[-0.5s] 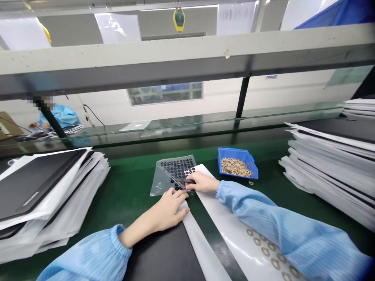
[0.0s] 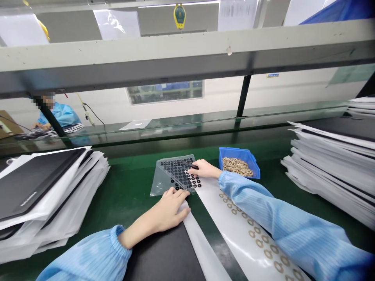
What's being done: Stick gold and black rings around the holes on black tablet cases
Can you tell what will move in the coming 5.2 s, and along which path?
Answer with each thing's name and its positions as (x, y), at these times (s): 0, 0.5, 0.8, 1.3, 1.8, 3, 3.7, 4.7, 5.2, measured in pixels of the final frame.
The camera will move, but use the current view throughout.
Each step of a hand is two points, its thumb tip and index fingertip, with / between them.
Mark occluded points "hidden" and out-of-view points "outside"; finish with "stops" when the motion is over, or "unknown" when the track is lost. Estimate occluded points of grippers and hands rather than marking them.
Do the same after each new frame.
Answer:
black tweezers: (194, 166) (192, 180) (193, 176) (194, 168) (196, 167) (201, 169) (188, 190) (184, 182) (183, 183)
left hand: (189, 208)/(191, 196) (189, 209)/(191, 196) (190, 209)/(192, 195) (197, 200)/(197, 192) (198, 197)/(199, 187) (195, 184)/(195, 176) (167, 185)/(164, 185) (179, 183)/(181, 184) (181, 185)/(181, 185)
right hand: (186, 173)/(190, 174) (188, 193)/(189, 190) (187, 183)/(189, 183) (190, 175)/(190, 172) (192, 175)/(191, 172) (198, 175)/(198, 171) (182, 193)/(184, 191) (181, 184)/(183, 190) (176, 184)/(182, 188)

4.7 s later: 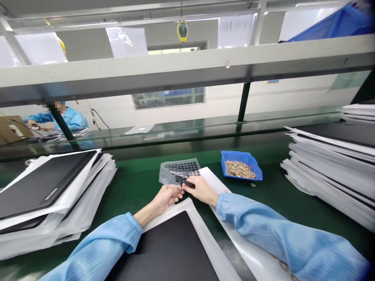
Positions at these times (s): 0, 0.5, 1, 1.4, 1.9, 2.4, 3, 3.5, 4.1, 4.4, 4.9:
black tweezers: (187, 183) (186, 184) (212, 204) (233, 275) (229, 269) (230, 270) outside outside outside outside outside
black tablet case on white foam sheet: (165, 254) (165, 254) outside outside outside outside stops
small black ring: hidden hidden (204, 225) outside outside outside hidden hidden hidden hidden hidden
right hand: (184, 185)/(187, 191) (180, 185)/(185, 189) (207, 223)/(210, 226) outside outside outside (231, 280)/outside (226, 279)/outside outside outside outside

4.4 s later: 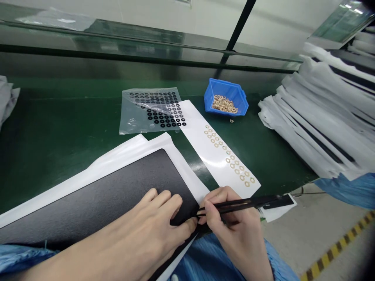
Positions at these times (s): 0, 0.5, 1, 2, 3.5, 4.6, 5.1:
black tweezers: (238, 205) (233, 205) (236, 207) (237, 208) (176, 114) (214, 120) (198, 128)
black tablet case on white foam sheet: (103, 219) (103, 219) (103, 219) (103, 219) (148, 199) (85, 156) outside
small black ring: hidden hidden hidden hidden (194, 221) (153, 116) hidden
left hand: (159, 234)/(191, 226) (159, 234)/(191, 229) (164, 231)/(187, 230) (159, 233)/(187, 234) (154, 164)/(148, 156) unknown
right hand: (207, 202)/(208, 215) (204, 204)/(205, 217) (206, 204)/(206, 217) (202, 212)/(205, 218) (165, 121)/(173, 133) (198, 106)/(192, 123) (180, 122)/(187, 137)

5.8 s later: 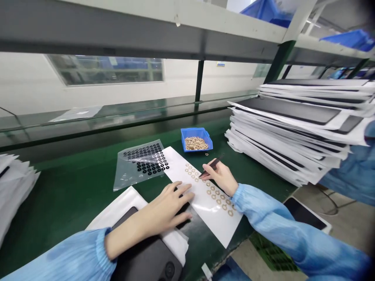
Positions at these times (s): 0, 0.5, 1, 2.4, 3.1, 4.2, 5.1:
black tweezers: (209, 168) (209, 169) (191, 225) (193, 228) (201, 236) (204, 245) (185, 144)
black tablet case on white foam sheet: (144, 256) (144, 256) outside (114, 254) stops
small gold ring: (198, 179) (195, 184) (171, 270) (171, 272) (171, 267) outside hidden
left hand: (190, 217)/(197, 198) (192, 210)/(196, 195) (151, 270)/(161, 274) outside/(172, 280) outside/(176, 278) outside/(167, 270) (151, 246)/(166, 240)
right hand: (202, 164)/(207, 168) (202, 165)/(207, 172) (180, 223)/(184, 236) (181, 234)/(185, 245) (187, 241)/(183, 247) (197, 252)/(193, 255) (179, 147)/(179, 150)

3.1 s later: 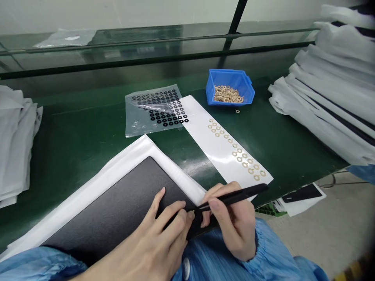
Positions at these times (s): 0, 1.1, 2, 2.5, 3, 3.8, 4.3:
black tweezers: (232, 197) (246, 213) (218, 86) (171, 125) (169, 122) (162, 129) (158, 116)
clear sheet of black rings: (156, 110) (156, 110) (156, 110) (156, 110) (151, 108) (145, 105) (148, 106)
small gold ring: (191, 214) (198, 242) hidden hidden hidden hidden hidden
left hand: (186, 239)/(194, 221) (180, 226)/(188, 217) (172, 196)/(189, 193) (167, 125)/(164, 142) (155, 120)/(157, 132) (155, 120)/(158, 124) (158, 123)/(160, 128)
right hand: (212, 198)/(209, 204) (234, 216)/(229, 219) (209, 90)/(207, 96) (176, 128)/(171, 128) (173, 125)/(170, 126) (171, 126)/(166, 127) (160, 125)/(164, 127)

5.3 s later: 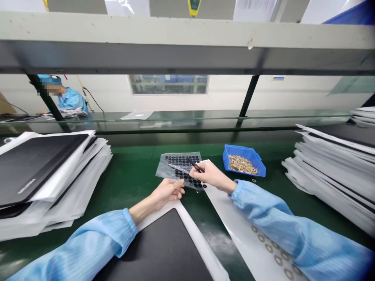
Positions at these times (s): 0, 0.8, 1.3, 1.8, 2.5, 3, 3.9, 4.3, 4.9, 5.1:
black tweezers: (197, 167) (223, 277) outside outside outside outside outside outside stops
black tablet case on white foam sheet: (157, 252) outside outside (139, 275) stops
left hand: (185, 178)/(184, 187) (189, 247)/(181, 229) (189, 246)/(181, 228) outside outside outside outside outside outside outside
right hand: (192, 176)/(195, 181) outside outside (250, 265)/outside outside outside (217, 280)/outside outside stops

